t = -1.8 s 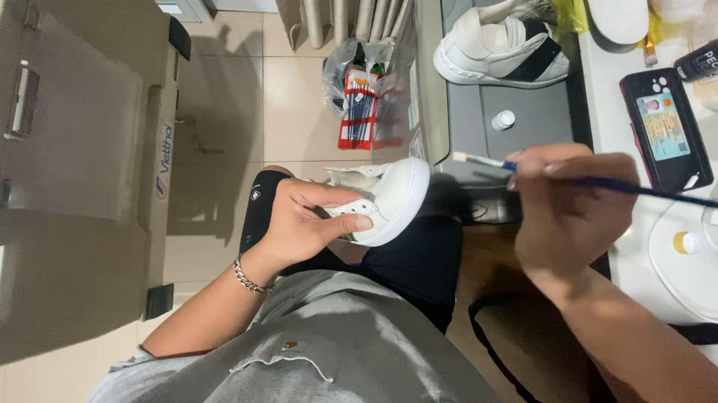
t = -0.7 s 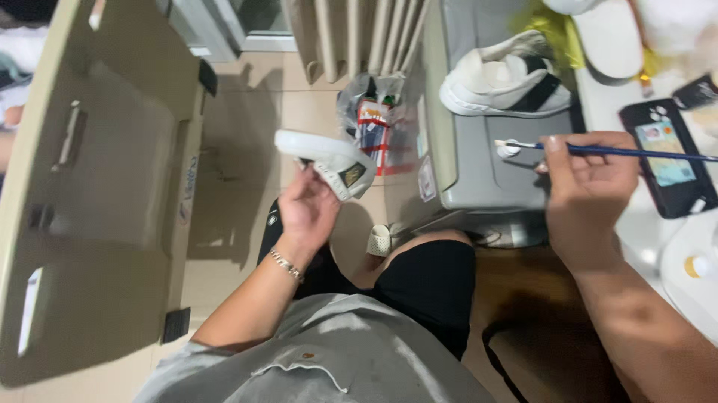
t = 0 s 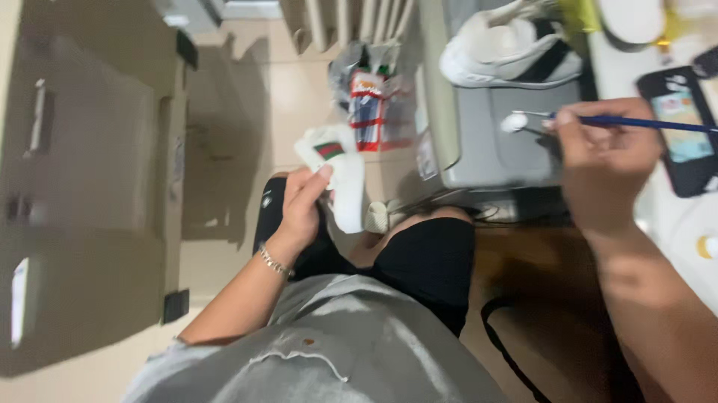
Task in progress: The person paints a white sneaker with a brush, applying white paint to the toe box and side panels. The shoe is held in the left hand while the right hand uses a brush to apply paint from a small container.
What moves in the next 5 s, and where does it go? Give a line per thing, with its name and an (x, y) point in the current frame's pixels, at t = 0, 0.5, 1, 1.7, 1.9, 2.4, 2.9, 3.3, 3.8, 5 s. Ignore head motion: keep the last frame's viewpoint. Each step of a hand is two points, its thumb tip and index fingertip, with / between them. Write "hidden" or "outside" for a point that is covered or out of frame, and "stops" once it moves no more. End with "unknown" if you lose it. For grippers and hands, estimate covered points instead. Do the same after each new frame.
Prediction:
white sneaker with green and red stripes: (339, 174) (339, 170) (352, 167) (381, 175) (379, 173) (373, 171) (367, 170) (361, 168) (365, 163) (364, 174)
blue paintbrush: (623, 121) (603, 118) (655, 123) (617, 124) (609, 126) (604, 127) (612, 127) (648, 114) (556, 194) (535, 245)
left hand: (328, 169)/(334, 201) (336, 190)/(338, 216) (364, 188)/(342, 214) (378, 177)/(373, 218) (375, 173)/(374, 215) (369, 170)/(369, 215) (367, 176)/(363, 218) (368, 173)/(358, 216) (374, 174)/(361, 214) (381, 190)/(350, 220)
right hand: (565, 108)/(577, 112) (563, 108)/(594, 108) (563, 110)/(575, 111) (551, 119)/(551, 117) (548, 120)/(550, 117) (547, 122)/(546, 117) (555, 121)/(553, 118) (603, 98)/(622, 96) (490, 198)/(520, 201) (472, 243)/(502, 247)

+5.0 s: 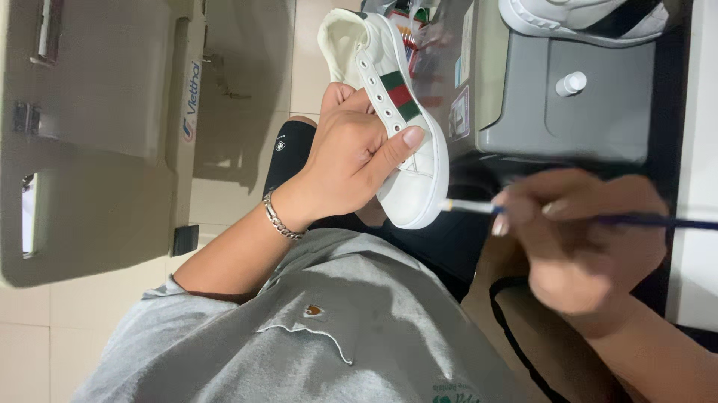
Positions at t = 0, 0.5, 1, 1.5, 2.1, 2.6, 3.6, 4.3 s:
white sneaker with green and red stripes: (395, 115) (387, 112) (387, 111) (384, 110) (379, 109) (381, 111) (385, 113) (386, 117)
blue paintbrush: (589, 217) (574, 249) (584, 236) (587, 230) (582, 233) (588, 217) (590, 211) (592, 218)
left hand: (414, 134)/(372, 168) (409, 131)/(375, 163) (410, 134)/(371, 168) (410, 141)/(378, 170) (415, 148)/(371, 169) (416, 152)/(367, 178) (420, 165)/(364, 186) (425, 175)/(365, 189)
right hand: (510, 208)/(548, 215) (481, 225)/(512, 237) (493, 208)/(533, 223) (492, 204)/(528, 213) (482, 215)/(527, 222) (500, 191)/(549, 203) (500, 193)/(541, 200) (492, 203)/(530, 209)

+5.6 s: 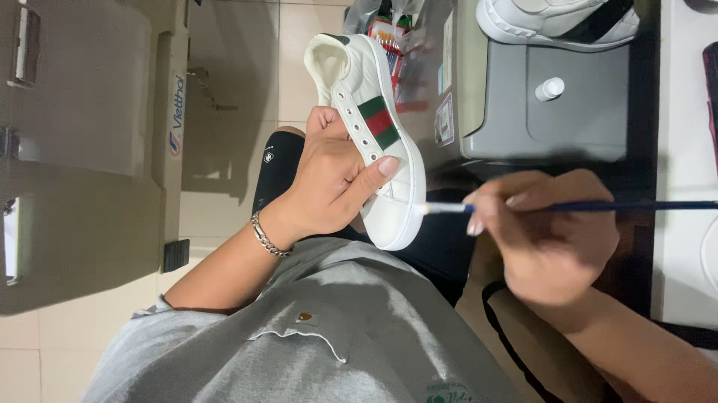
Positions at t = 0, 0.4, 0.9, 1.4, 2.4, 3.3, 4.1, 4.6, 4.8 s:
white sneaker with green and red stripes: (375, 137) (374, 138) (373, 141) (372, 145) (369, 146) (369, 146) (369, 147) (340, 131) (339, 117)
blue paintbrush: (572, 206) (572, 201) (580, 210) (577, 268) (587, 204) (572, 231) (582, 219) outside outside
left hand: (389, 161)/(354, 189) (385, 157)/(357, 192) (381, 152)/(362, 195) (382, 148)/(363, 195) (374, 161)/(359, 203) (373, 161)/(360, 201) (373, 163)/(360, 204) (336, 118)/(333, 161) (334, 102)/(334, 147)
right hand: (486, 199)/(522, 206) (485, 184)/(517, 199) (489, 197)/(530, 205) (460, 251)/(484, 256) (498, 190)/(537, 201) (478, 226)/(519, 228) (479, 212)/(509, 222) (645, 71)/(678, 83) (644, 65)/(667, 69)

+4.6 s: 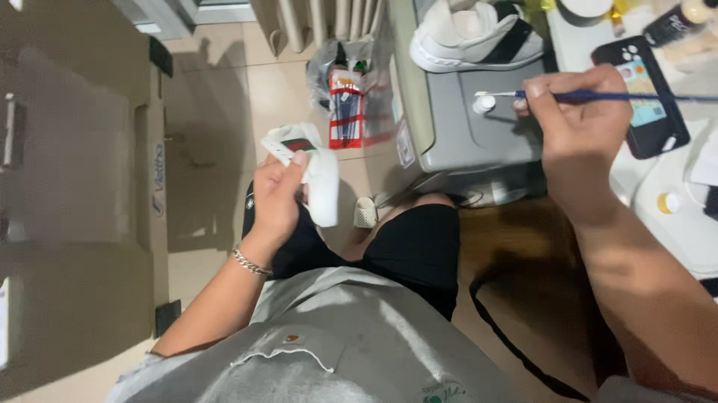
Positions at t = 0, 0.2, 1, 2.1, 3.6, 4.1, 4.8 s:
white sneaker with green and red stripes: (307, 168) (305, 156) (336, 159) (334, 167) (345, 152) (353, 158) (356, 169)
blue paintbrush: (600, 96) (627, 82) (566, 96) (553, 100) (525, 159) (491, 211) (489, 222)
left hand: (303, 157)/(306, 195) (299, 144)/(306, 183) (336, 164)/(342, 193) (323, 172)/(327, 193) (347, 162)/(336, 194) (358, 172)/(332, 208) (361, 180)/(352, 209)
right hand: (533, 83)/(558, 89) (538, 78)/(555, 79) (513, 100)/(514, 101) (508, 104)/(506, 100) (465, 170)/(499, 158) (429, 222)/(460, 218) (429, 227)/(460, 225)

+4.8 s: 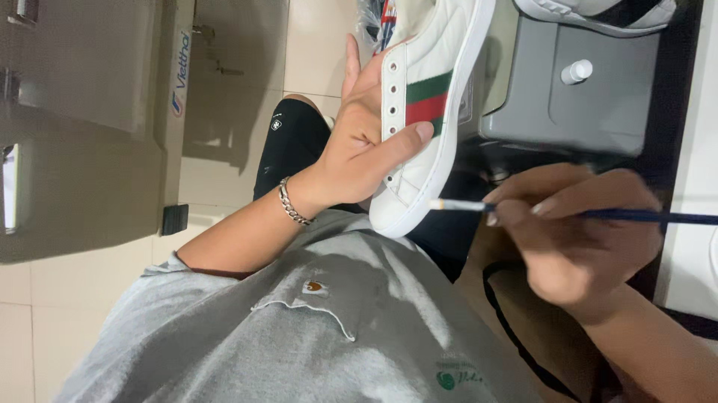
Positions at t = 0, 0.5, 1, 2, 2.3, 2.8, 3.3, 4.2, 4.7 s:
blue paintbrush: (583, 213) (587, 228) (600, 216) (593, 226) (594, 214) (590, 225) (587, 219) (613, 194) (597, 204)
left hand: (429, 124)/(406, 156) (429, 123)/(375, 161) (429, 122)/(415, 148) (428, 125)/(410, 156) (432, 125)/(408, 157) (432, 129)/(397, 165) (429, 126)/(396, 167) (419, 120)/(414, 151) (416, 123)/(382, 158)
right hand: (499, 199)/(545, 207) (484, 211)/(522, 218) (490, 197)/(531, 202) (487, 200)/(524, 211) (496, 184)/(533, 197) (485, 199)/(522, 212) (480, 198)/(520, 206) (507, 168)/(539, 181) (504, 181)/(541, 198)

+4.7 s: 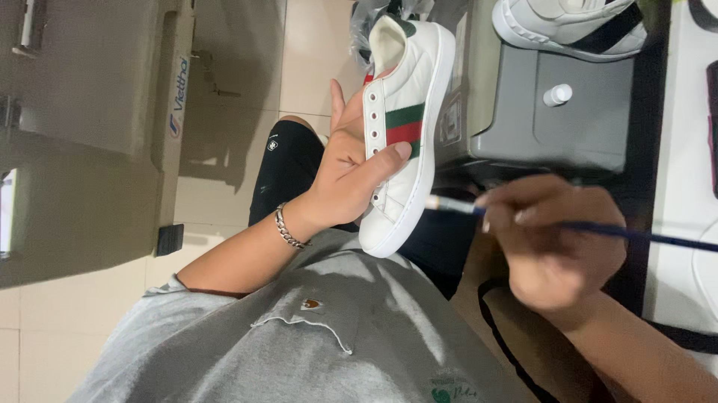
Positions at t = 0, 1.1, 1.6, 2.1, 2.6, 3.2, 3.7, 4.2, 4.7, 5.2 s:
white sneaker with green and red stripes: (404, 132) (405, 135) (400, 132) (398, 132) (401, 132) (404, 134) (393, 135) (383, 132) (394, 131) (401, 129)
blue paintbrush: (578, 226) (588, 223) (578, 253) (568, 271) (580, 237) (578, 252) (685, 208) outside outside (672, 107)
left hand: (406, 149)/(375, 182) (402, 151)/(380, 177) (397, 149)/(384, 172) (397, 148)/(377, 177) (398, 152)/(383, 183) (401, 154)/(414, 142) (390, 150)/(396, 159) (381, 135)/(389, 147) (380, 127)/(377, 169) (391, 142)/(390, 164)
right hand: (490, 205)/(526, 221) (489, 200)/(522, 212) (469, 240)/(499, 247) (454, 255)/(475, 258) (476, 223)/(507, 229) (471, 232)/(511, 241) (533, 170)/(537, 185) (658, 77)/outside (618, 89)/(629, 95) (601, 81)/(608, 98)

